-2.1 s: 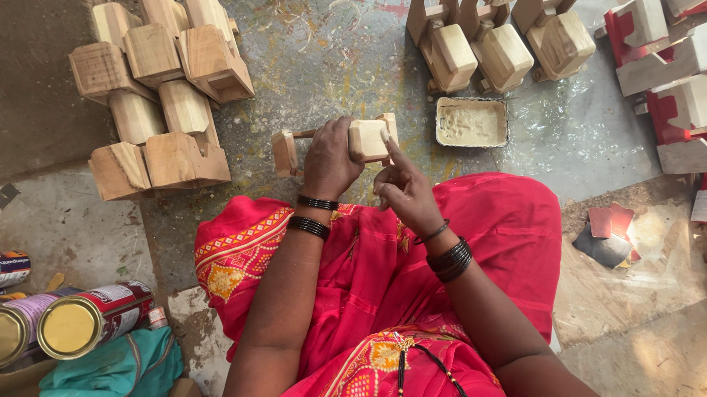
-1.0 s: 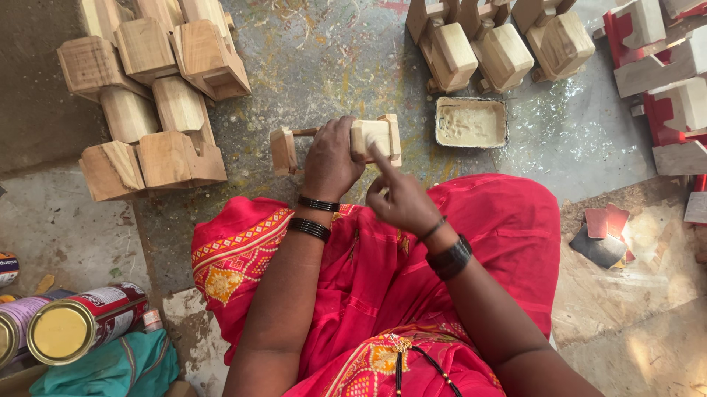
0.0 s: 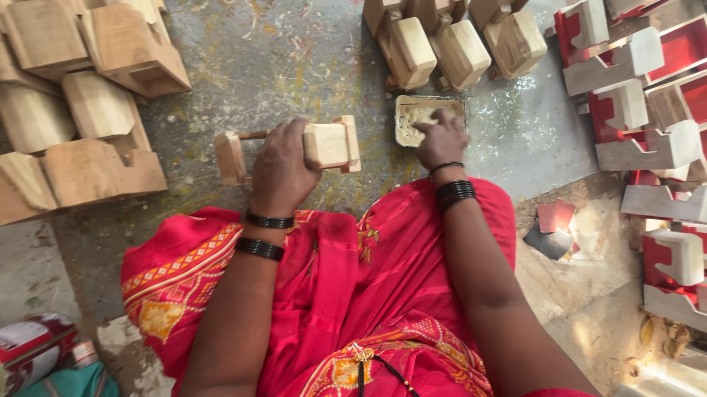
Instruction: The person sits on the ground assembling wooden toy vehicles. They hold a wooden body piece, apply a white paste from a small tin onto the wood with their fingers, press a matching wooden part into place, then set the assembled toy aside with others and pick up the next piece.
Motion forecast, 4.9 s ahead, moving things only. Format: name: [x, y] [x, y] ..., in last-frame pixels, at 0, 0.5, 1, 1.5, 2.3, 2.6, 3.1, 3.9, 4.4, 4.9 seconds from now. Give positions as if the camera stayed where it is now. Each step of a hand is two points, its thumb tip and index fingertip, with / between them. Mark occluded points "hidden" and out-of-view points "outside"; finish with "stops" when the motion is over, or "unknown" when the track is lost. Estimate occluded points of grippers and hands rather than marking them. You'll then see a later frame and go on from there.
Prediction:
right hand: [429, 141]/[412, 125] [429, 133]/[417, 124] [392, 161]/[372, 127] [389, 151]/[372, 131] [374, 174]/[349, 134] [380, 170]/[353, 128] [397, 152]/[373, 132] [378, 169]/[348, 134] [369, 179]/[341, 146] [360, 167]/[334, 150]

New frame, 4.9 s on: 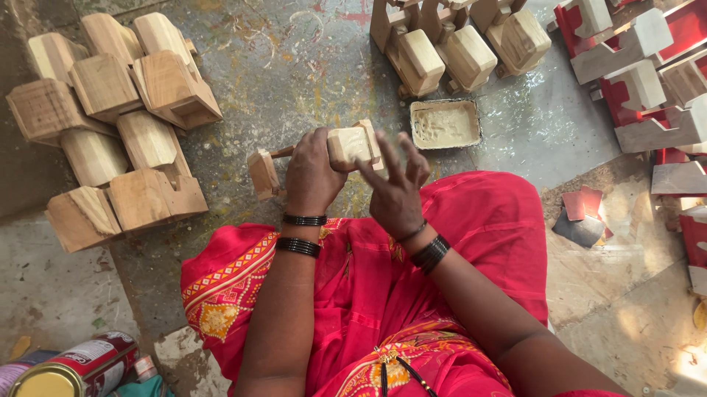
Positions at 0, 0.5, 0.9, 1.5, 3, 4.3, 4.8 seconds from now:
right hand: [382, 172]/[358, 159] [387, 185]/[362, 153] [380, 173]/[358, 141] [401, 178]/[369, 155] [443, 144]/[428, 127] [383, 188]/[386, 144] [398, 176]/[393, 140]

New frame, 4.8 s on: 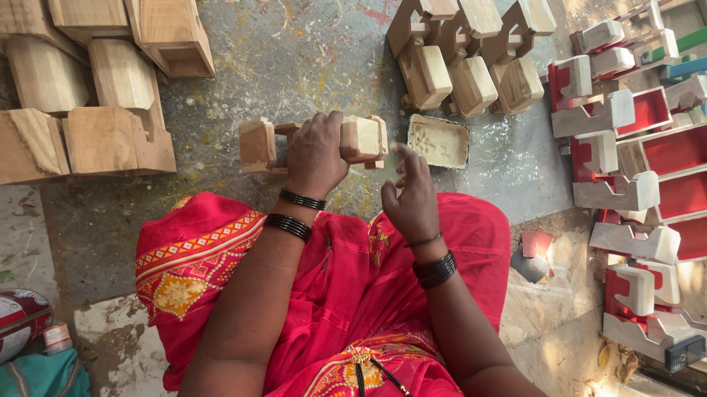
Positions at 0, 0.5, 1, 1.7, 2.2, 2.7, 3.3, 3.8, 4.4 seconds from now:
unpainted wooden toy vehicle: [314, 144] [315, 143] [315, 144] [315, 145] [315, 145] [314, 158] stops
left hand: [336, 148]/[338, 123] [337, 147]/[338, 124] [337, 145]/[338, 123] [339, 148]/[340, 123] [338, 150]/[339, 125] [336, 169]/[339, 142] [344, 188]/[342, 148] [339, 187]/[337, 148] [341, 180]/[336, 142]
right hand: [389, 182]/[393, 146] [399, 177]/[395, 147] [394, 184]/[390, 152] [393, 177]/[384, 143] [394, 165]/[379, 134] [401, 174]/[383, 144] [391, 179]/[367, 161] [390, 181]/[364, 164] [397, 190]/[375, 171]

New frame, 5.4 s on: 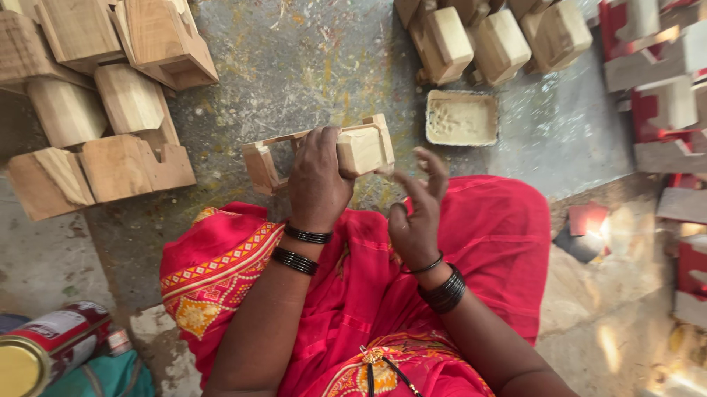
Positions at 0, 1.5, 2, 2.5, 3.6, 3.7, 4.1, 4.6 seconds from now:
unpainted wooden toy vehicle: [318, 154] [321, 160] [321, 161] [325, 159] [323, 146] [323, 145] [327, 141] [327, 139]
left hand: [346, 163]/[337, 131] [349, 181]/[340, 141] [352, 180]/[344, 139] [361, 175]/[349, 136] [349, 148]/[349, 120] [352, 146]/[350, 119] [361, 139]/[356, 117] [364, 139]/[358, 114]
right hand: [401, 206]/[386, 171] [420, 148]/[385, 137] [421, 166]/[392, 157] [431, 164]/[405, 150] [428, 193]/[408, 154] [424, 193]/[407, 145] [422, 174]/[393, 144] [428, 129]/[384, 111]

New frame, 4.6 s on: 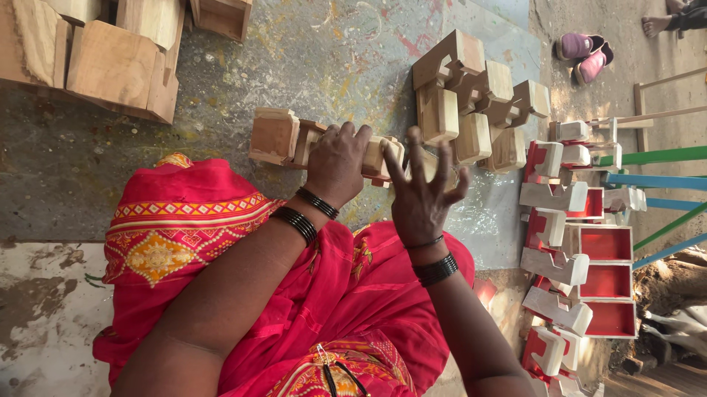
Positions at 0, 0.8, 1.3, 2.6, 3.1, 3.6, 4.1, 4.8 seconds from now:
unpainted wooden toy vehicle: [326, 147] [322, 150] [320, 148] [313, 139] stops
left hand: [357, 161]/[363, 138] [348, 166]/[353, 139] [347, 165]/[351, 134] [344, 151]/[330, 114] [344, 152]/[329, 114] [343, 150]/[327, 113] [342, 151]/[328, 111] [355, 149]/[336, 115]
right hand: [415, 176]/[389, 145] [423, 205]/[420, 180] [435, 193]/[433, 176] [336, 197]/[370, 152] [335, 196]/[361, 152] [346, 195]/[370, 152] [336, 191]/[354, 150] [352, 190]/[369, 151]

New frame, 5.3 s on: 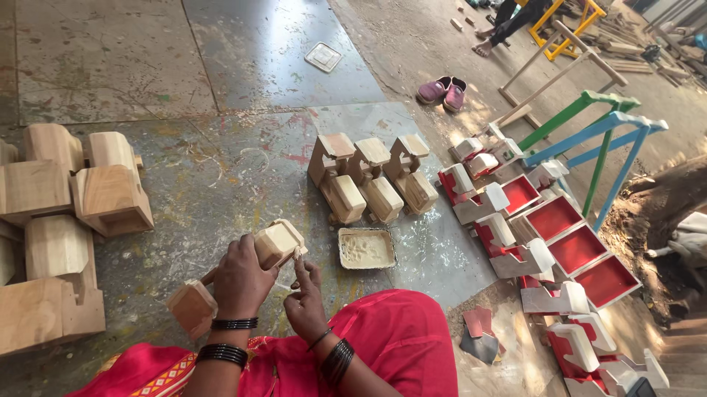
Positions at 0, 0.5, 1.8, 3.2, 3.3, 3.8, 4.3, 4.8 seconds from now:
unpainted wooden toy vehicle: [240, 277] [246, 272] [251, 272] [253, 283] [254, 287] [248, 276] [250, 264] [247, 263]
left hand: [278, 265]/[252, 242] [292, 256]/[255, 244] [281, 270]/[268, 251] [275, 285]/[274, 259] [272, 290]/[278, 264] [272, 289]/[278, 258] [268, 281]/[276, 248] [271, 279]/[276, 246]
right hand: [292, 299]/[296, 255] [309, 283]/[313, 257] [339, 267]/[305, 262] [340, 270]/[309, 244] [348, 269]/[318, 246] [333, 293]/[303, 272] [338, 286]/[317, 256] [329, 292]/[310, 261]

